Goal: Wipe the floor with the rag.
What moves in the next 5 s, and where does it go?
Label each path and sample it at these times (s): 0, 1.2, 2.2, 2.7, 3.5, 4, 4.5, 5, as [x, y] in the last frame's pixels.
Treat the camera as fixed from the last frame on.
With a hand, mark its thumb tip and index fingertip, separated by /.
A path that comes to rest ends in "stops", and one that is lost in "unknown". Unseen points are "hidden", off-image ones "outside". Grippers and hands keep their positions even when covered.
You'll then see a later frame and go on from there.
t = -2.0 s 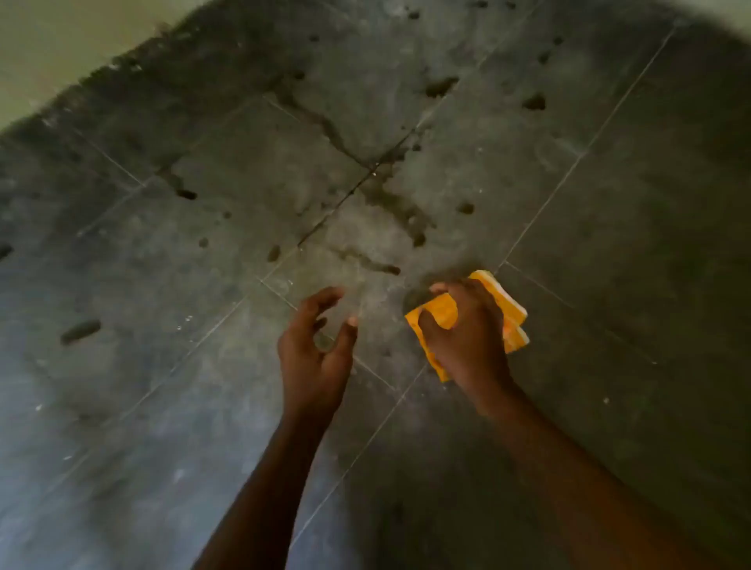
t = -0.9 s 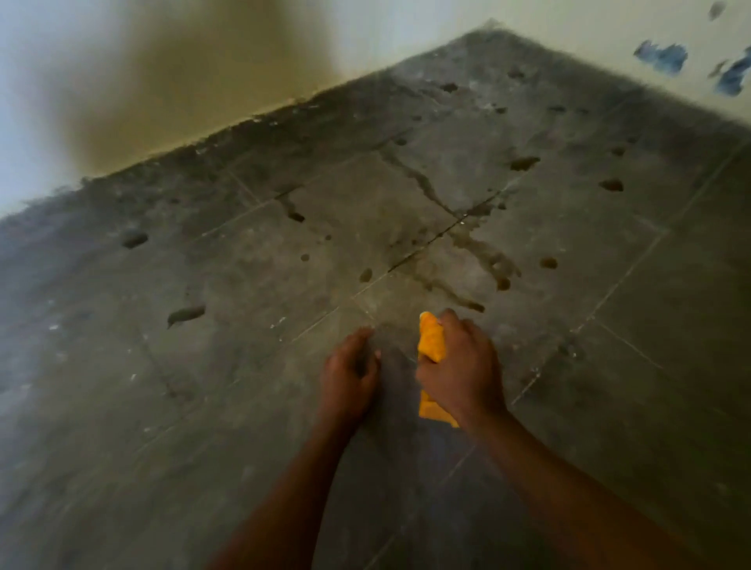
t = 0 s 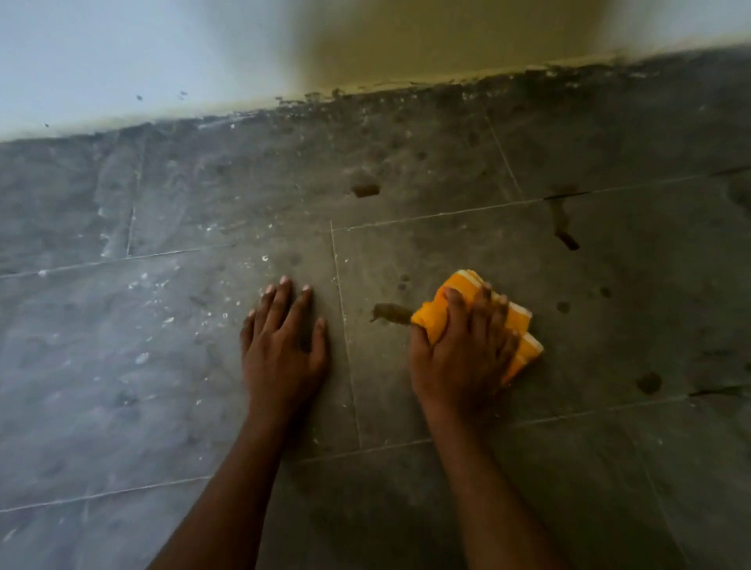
orange striped rag: [475, 327] [414, 352] [422, 208] [418, 166] [417, 163] [361, 136] [450, 114] [528, 107]
left hand: [322, 323]/[304, 284] [305, 267]/[291, 236] [292, 249]/[272, 220] [293, 250]/[272, 219] [373, 206]/[356, 175] [372, 209]/[347, 178] stops
right hand: [415, 324]/[448, 295] [362, 374]/[395, 328] [392, 218]/[405, 190] [389, 179]/[402, 162] [394, 177]/[392, 148] [356, 157]/[342, 135] [435, 122]/[440, 101] [491, 108]/[522, 91]

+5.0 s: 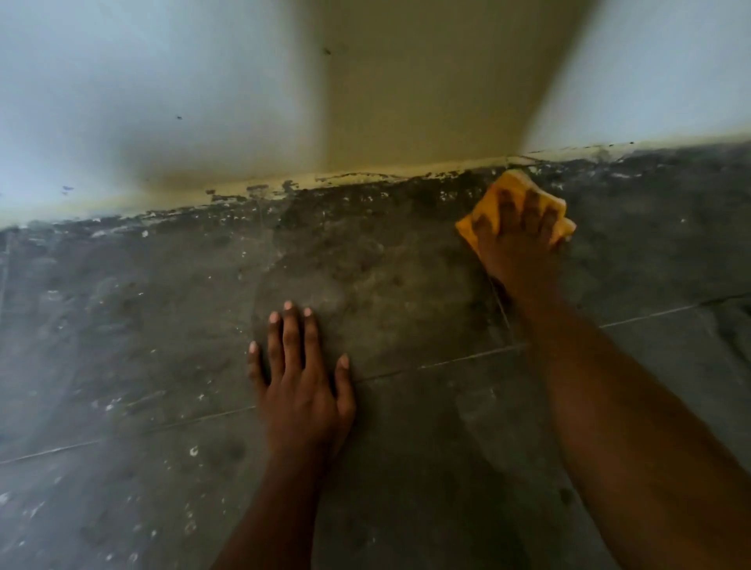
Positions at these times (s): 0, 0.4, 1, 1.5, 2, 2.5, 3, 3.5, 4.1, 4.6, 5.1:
orange striped rag: [514, 221] [529, 264] [540, 289] [529, 353] [537, 446] [559, 540] outside outside outside outside outside
left hand: [341, 359]/[304, 315] [340, 356]/[303, 312] [345, 359]/[306, 313] [343, 357]/[307, 313] [368, 408]/[351, 346] [466, 550]/[451, 466] outside/[444, 516] outside outside outside outside/[618, 501]
right hand: [474, 222]/[506, 196] [492, 285]/[509, 242] [481, 303]/[512, 268] [475, 376]/[497, 330] [482, 482]/[501, 418] outside/[516, 512] outside outside outside outside outside

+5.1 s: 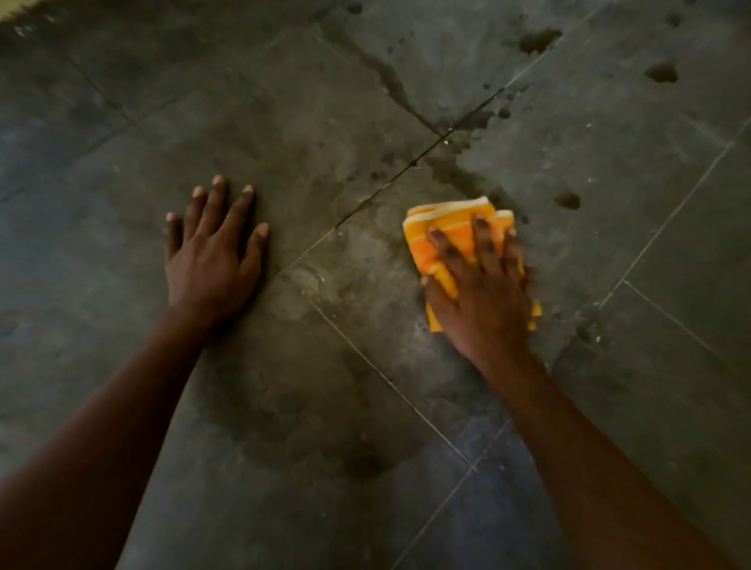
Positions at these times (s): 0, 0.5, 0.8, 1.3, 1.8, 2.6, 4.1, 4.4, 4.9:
orange striped rag: [467, 263] [427, 232] [339, 314] [339, 297] [361, 308] [464, 218] [349, 172] [436, 167] [440, 171]
left hand: [262, 227]/[245, 189] [240, 220]/[231, 186] [233, 217]/[230, 182] [229, 215]/[227, 184] [227, 214]/[225, 184] [229, 215]/[227, 185] [220, 213]/[200, 178] stops
right hand: [430, 282]/[440, 235] [390, 256]/[397, 212] [336, 370]/[314, 320] [332, 352]/[311, 299] [352, 362]/[335, 304] [432, 252]/[434, 204] [328, 210]/[325, 165] [403, 189]/[415, 148] [406, 191]/[422, 150]

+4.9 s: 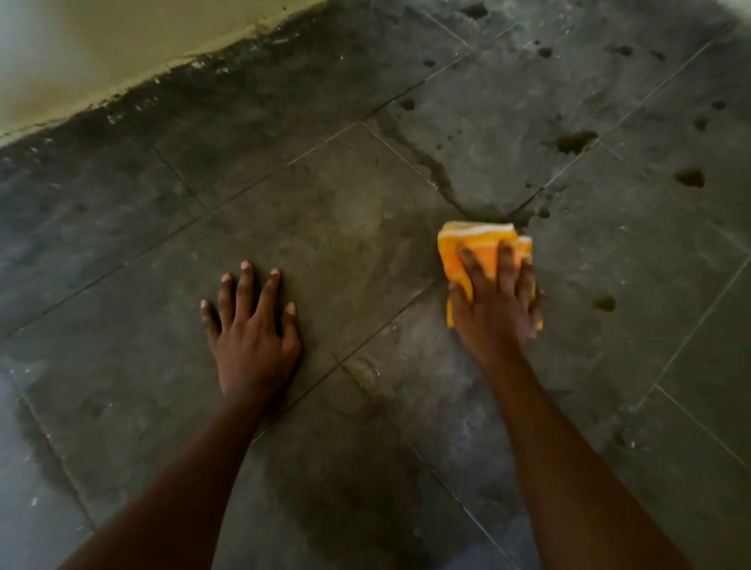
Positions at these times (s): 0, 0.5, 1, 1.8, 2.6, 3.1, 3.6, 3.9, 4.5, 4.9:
orange striped rag: [487, 273] [446, 246] [383, 232] [344, 155] [319, 97] [316, 72] [300, 61] [245, 80] [337, 62] [353, 94]
left hand: [290, 308]/[271, 271] [274, 270]/[254, 240] [270, 272]/[250, 243] [240, 170]/[220, 143] [238, 177]/[215, 152] [238, 178]/[215, 152] [236, 176]/[212, 150] [236, 175]/[211, 147] [236, 172]/[211, 147] [235, 168]/[210, 145]
right hand: [454, 288]/[470, 250] [415, 261]/[425, 225] [367, 269]/[355, 229] [323, 185]/[314, 145] [299, 121]/[295, 90] [293, 86]/[295, 58] [278, 75]/[285, 53] [241, 106]/[223, 80] [325, 81]/[322, 56] [347, 119]/[342, 93]

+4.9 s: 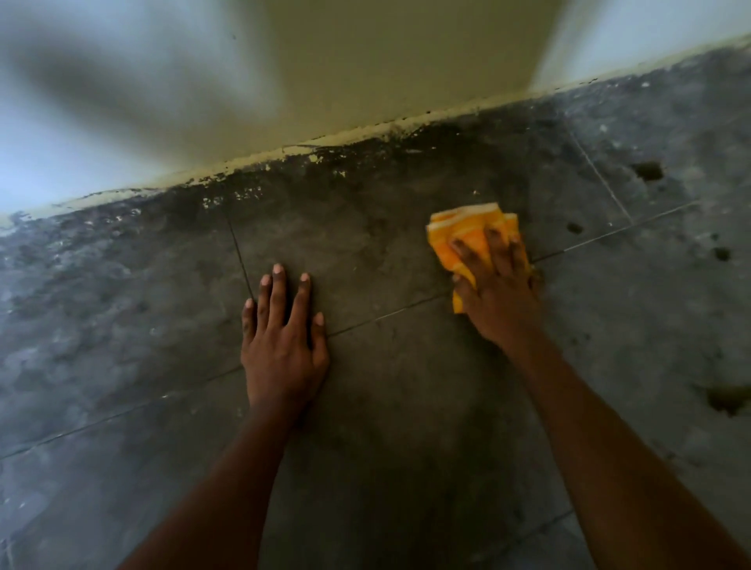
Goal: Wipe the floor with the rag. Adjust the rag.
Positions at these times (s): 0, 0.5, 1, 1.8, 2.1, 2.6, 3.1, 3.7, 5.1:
orange striped rag: [476, 253] [536, 306] [590, 354] [612, 486] [644, 463] [663, 512] outside outside outside
left hand: [317, 316]/[299, 275] [353, 313]/[330, 265] [427, 356]/[408, 302] [476, 468]/[451, 384] [484, 478]/[455, 389] [493, 476]/[469, 414] [495, 487]/[472, 422] [507, 470]/[479, 406] outside
right hand: [460, 280]/[463, 243] [514, 326]/[524, 287] [558, 372]/[571, 333] [588, 516]/[602, 461] [590, 465]/[613, 411] [611, 509]/[620, 454] [659, 561]/[670, 501] outside/[677, 542] outside/[745, 535]

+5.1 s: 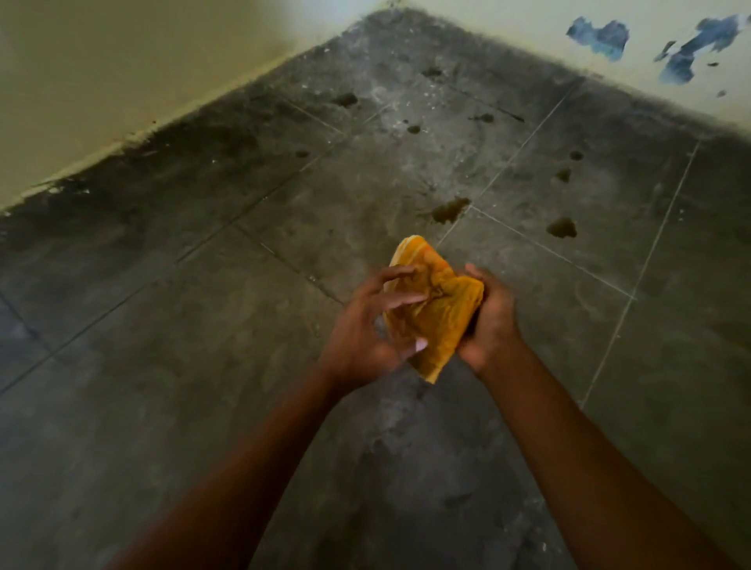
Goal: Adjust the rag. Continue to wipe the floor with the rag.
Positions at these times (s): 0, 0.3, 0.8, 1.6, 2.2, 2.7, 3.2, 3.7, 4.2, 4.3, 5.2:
orange striped rag: [433, 306] [407, 274] [373, 299] [402, 333] [410, 192] [471, 149] [524, 147] [492, 195] [501, 222] [482, 208] [530, 212]
left hand: [427, 341]/[423, 293] [412, 317]/[401, 270] [388, 214]/[394, 210] [365, 300]/[332, 257] [388, 176]/[378, 162] [447, 116]/[443, 111] [416, 162]/[405, 157] [352, 207]/[333, 188] [340, 213]/[323, 196] [340, 211]/[323, 194] [364, 233]/[339, 213]
right hand: [462, 268]/[417, 262] [443, 251]/[406, 241] [386, 293]/[376, 280] [410, 275]/[415, 286] [418, 200]/[432, 174] [469, 132]/[481, 117] [534, 144]/[535, 134] [463, 193]/[471, 170] [478, 235]/[472, 199] [453, 219]/[451, 185] [504, 215]/[498, 190]

